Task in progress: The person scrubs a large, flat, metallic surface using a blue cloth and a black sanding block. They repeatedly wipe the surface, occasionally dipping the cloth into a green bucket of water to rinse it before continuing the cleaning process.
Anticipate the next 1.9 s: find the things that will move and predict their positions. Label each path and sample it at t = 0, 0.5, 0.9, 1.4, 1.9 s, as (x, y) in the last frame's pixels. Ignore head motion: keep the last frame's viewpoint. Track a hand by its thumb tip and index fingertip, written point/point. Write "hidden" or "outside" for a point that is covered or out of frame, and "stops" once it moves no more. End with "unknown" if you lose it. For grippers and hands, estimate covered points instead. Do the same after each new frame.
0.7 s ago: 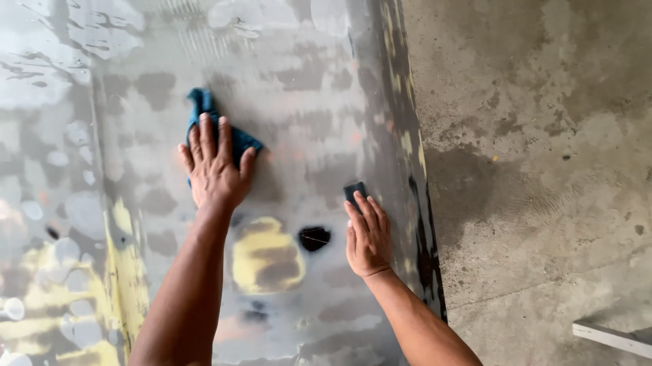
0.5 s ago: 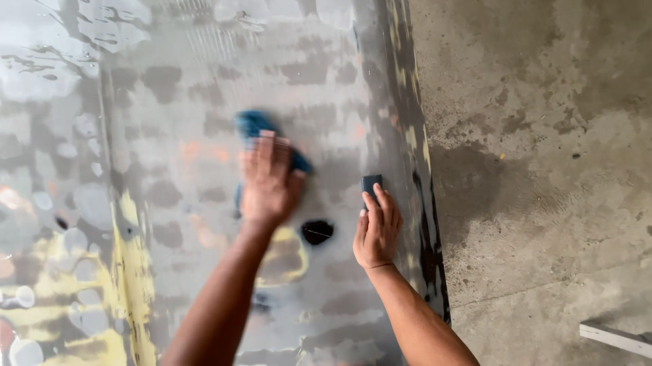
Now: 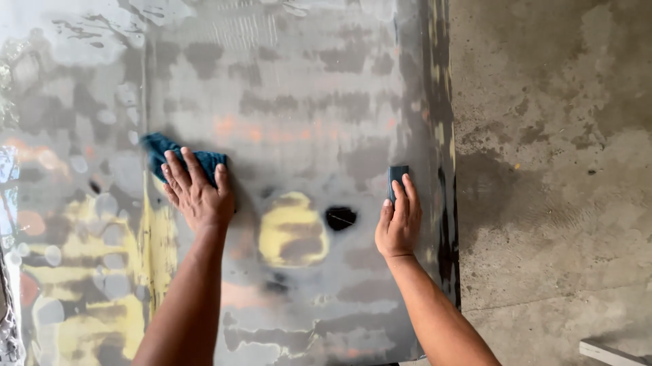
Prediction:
black sanding block: (398, 181) (302, 180) (309, 172) (284, 198) (286, 173)
left hand: (231, 168)/(196, 145) (228, 173)/(187, 155) (233, 175)/(193, 154) stops
right hand: (389, 202)/(397, 182) (318, 200)/(309, 179) (361, 161)/(350, 143) (314, 194)/(295, 187) (317, 188)/(294, 182)

